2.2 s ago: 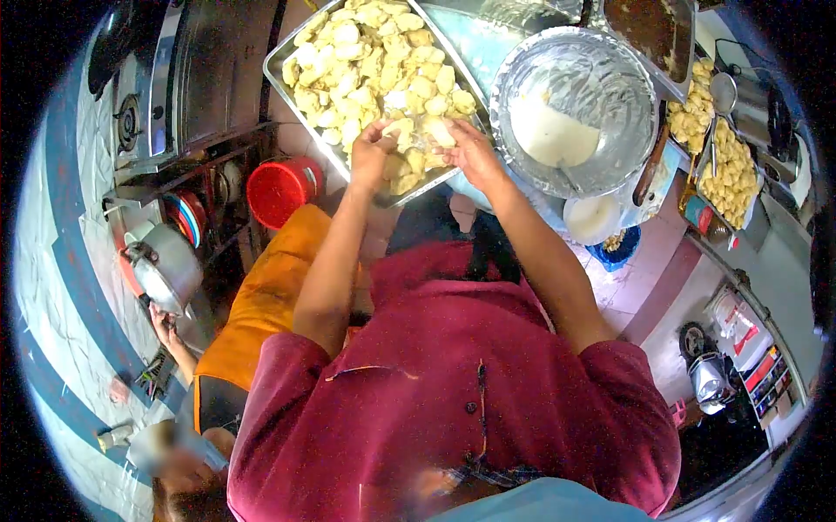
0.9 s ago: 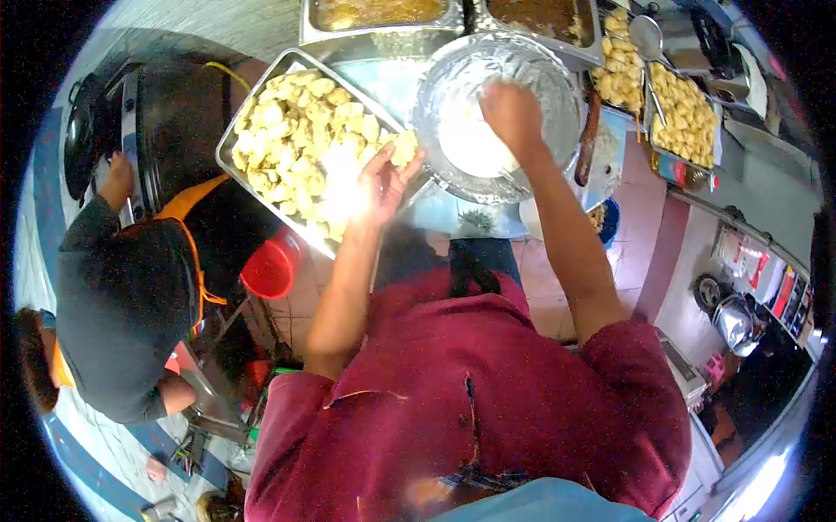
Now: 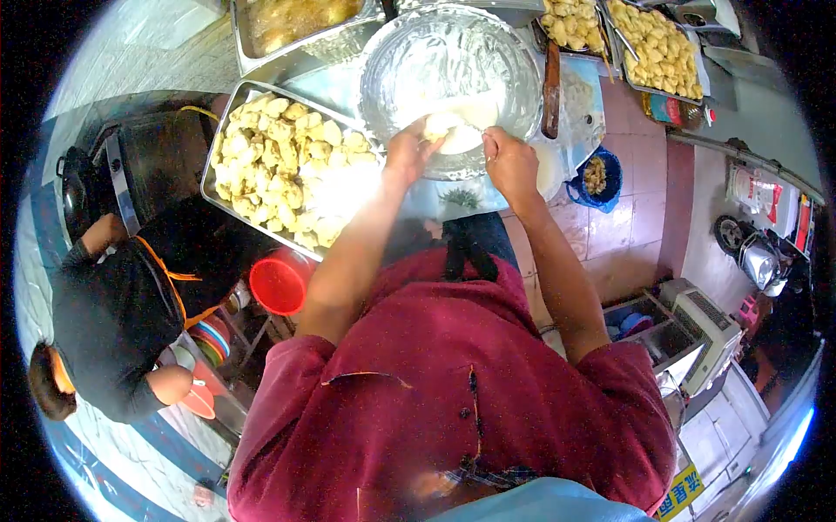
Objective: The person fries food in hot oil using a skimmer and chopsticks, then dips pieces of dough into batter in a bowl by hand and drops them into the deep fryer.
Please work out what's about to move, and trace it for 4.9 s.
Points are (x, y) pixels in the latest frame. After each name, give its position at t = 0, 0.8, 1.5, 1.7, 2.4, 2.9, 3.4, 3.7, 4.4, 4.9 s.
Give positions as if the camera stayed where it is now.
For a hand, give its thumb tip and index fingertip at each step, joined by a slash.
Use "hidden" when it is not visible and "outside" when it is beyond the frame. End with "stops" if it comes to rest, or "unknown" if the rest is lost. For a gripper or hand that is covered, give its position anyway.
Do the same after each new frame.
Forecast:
pale yellow dough piece: hidden hidden hidden hidden (303, 200) (295, 144) hidden hidden hidden hidden
pale yellow dough piece: hidden hidden hidden hidden (336, 184) (321, 132) (355, 97) (331, 162) (319, 217) (309, 213)
metal batter spoon: (475, 129) (486, 118) (485, 147) stops
left hand: (421, 122)/(432, 117) (421, 118)/(434, 115) (290, 53)/(280, 50) (314, 192)/(306, 174) (305, 207)/(308, 193) (280, 148)/(294, 135) (268, 41)/(256, 40) (322, 177)/(328, 168) (331, 221)/(323, 207) (323, 213)/(313, 203)
right hand: (487, 138)/(491, 135) (500, 130)/(502, 126) (425, 169)/(422, 159) (366, 202)/(358, 191) (334, 193)/(333, 173) (325, 115)/(320, 129) (360, 88)/(355, 94) (339, 171)/(338, 175) (350, 193)/(355, 187) (360, 187)/(362, 185)

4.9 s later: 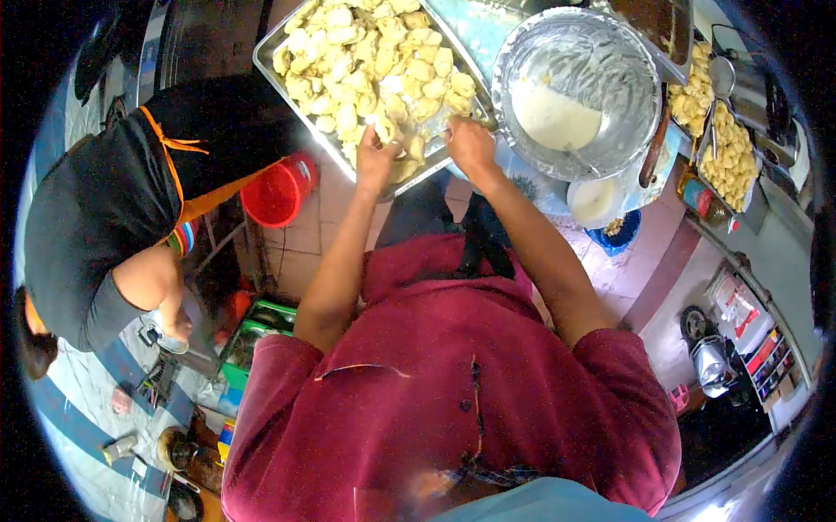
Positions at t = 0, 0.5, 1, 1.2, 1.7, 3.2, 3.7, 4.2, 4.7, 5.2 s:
pale yellow dough piece: (385, 129) (397, 134) (422, 127) (430, 126) (460, 131) (560, 117) outside hidden hidden hidden
pale yellow dough piece: hidden hidden hidden hidden hidden hidden hidden hidden (408, 162) (408, 125)
pale yellow dough piece: hidden hidden hidden hidden hidden hidden hidden hidden (421, 135) (449, 112)
metal batter spoon: (581, 159) (581, 159) (581, 159) (581, 159) (581, 159) (601, 142) (583, 136) (584, 159) stops
left hand: (402, 136)/(394, 120) (414, 140)/(402, 125) (436, 139)/(417, 119) (448, 134)/(427, 120) (470, 147)/(463, 123) (558, 130)/(555, 109) outside (399, 58)/(384, 48) (405, 176)/(397, 159) (399, 129)/(401, 122)
right hand: (451, 130)/(452, 129) (444, 135)/(446, 130) (433, 132)/(436, 133) (441, 128)/(444, 131) (462, 132)/(468, 139) (611, 158)/(612, 154) (595, 160)/(593, 162) (479, 151)/(483, 141) (419, 142)/(423, 126) (465, 104)/(447, 99)

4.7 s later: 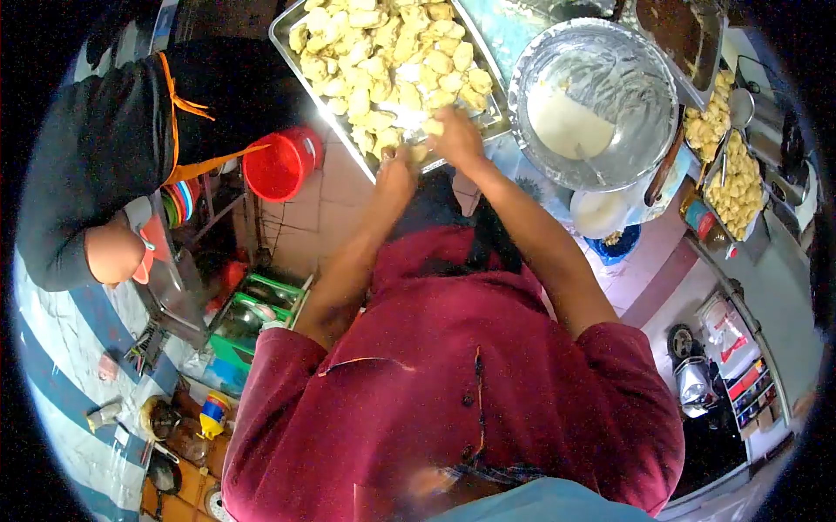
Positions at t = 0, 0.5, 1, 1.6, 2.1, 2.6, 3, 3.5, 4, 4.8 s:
pale yellow dough piece: (417, 153) (421, 116) (460, 75) (486, 85) outside hidden hidden hidden hidden hidden
pale yellow dough piece: (432, 127) (464, 108) (512, 83) (548, 106) (583, 76) hidden hidden hidden hidden hidden
pale yellow dough piece: hidden hidden hidden hidden hidden hidden hidden (430, 101) (438, 81) hidden
pale yellow dough piece: hidden hidden hidden hidden hidden hidden hidden (458, 106) (466, 81) hidden
left hand: (412, 166)/(406, 148) (412, 120)/(414, 113) (442, 75)/(461, 67) (468, 82)/(483, 76) outside outside (442, 115)/(436, 90) (429, 113)/(428, 108) (423, 85)/(436, 76) (447, 52)/(438, 42)
right hand: (430, 134)/(436, 118) (481, 102)/(464, 95) (530, 91)/(513, 75) (549, 116)/(556, 99) (597, 85)/(588, 74) outside (470, 105)/(476, 86) (455, 112)/(463, 99) (485, 81)/(471, 73) (474, 86)/(484, 66)

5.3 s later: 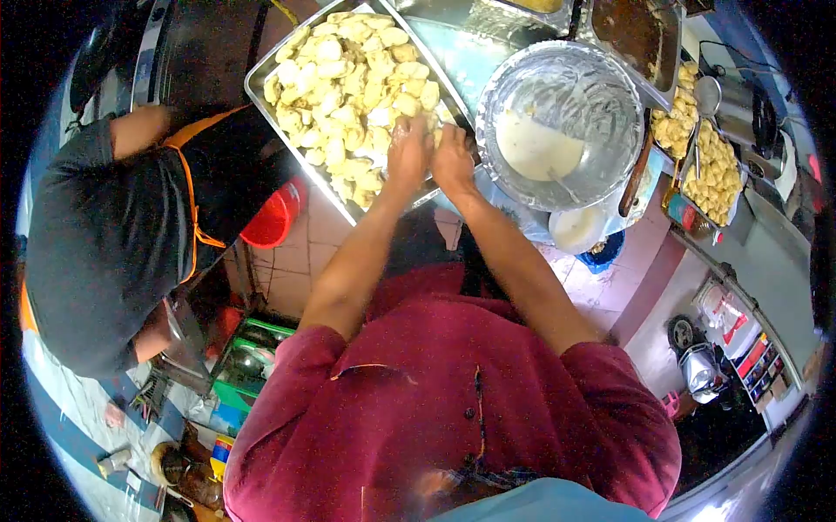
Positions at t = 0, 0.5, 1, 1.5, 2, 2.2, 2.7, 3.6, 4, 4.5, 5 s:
pale yellow dough piece: (438, 134) (450, 159) (468, 125) hidden hidden hidden hidden hidden hidden hidden hidden
pale yellow dough piece: hidden hidden hidden hidden hidden hidden hidden hidden (401, 134) (419, 127) (450, 100)
left hand: (429, 140)/(423, 121) (439, 138)/(423, 117) (407, 122)/(429, 118) outside (410, 118)/(409, 98) (412, 121)/(411, 103) (389, 119)/(387, 110) outside (321, 170)/(296, 167) (332, 184)/(320, 176) (328, 185)/(323, 177)
right hand: (434, 142)/(446, 130) (443, 167)/(456, 148) (466, 145)/(456, 123) outside (433, 111)/(431, 87) (427, 128)/(435, 111) (443, 116)/(429, 118) (491, 20)/(491, 10) (400, 144)/(413, 125) (413, 137)/(422, 113) (436, 109)/(456, 88)

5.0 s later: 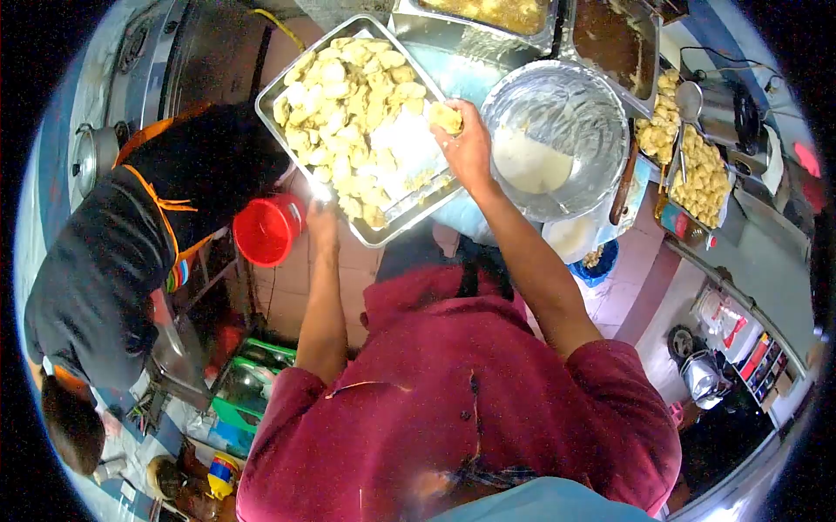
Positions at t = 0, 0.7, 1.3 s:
rectangular metal tray of dough pieces: (362, 128) (371, 127) (416, 145)
long wooden chopsticks: (660, 193) (660, 193) (719, 232)
left hand: (332, 200)/(328, 192) (308, 185)/(289, 178) (413, 176)/(380, 157)
right hand: (434, 126)/(451, 106) (504, 96)/(511, 89) (665, 215)/(665, 211)

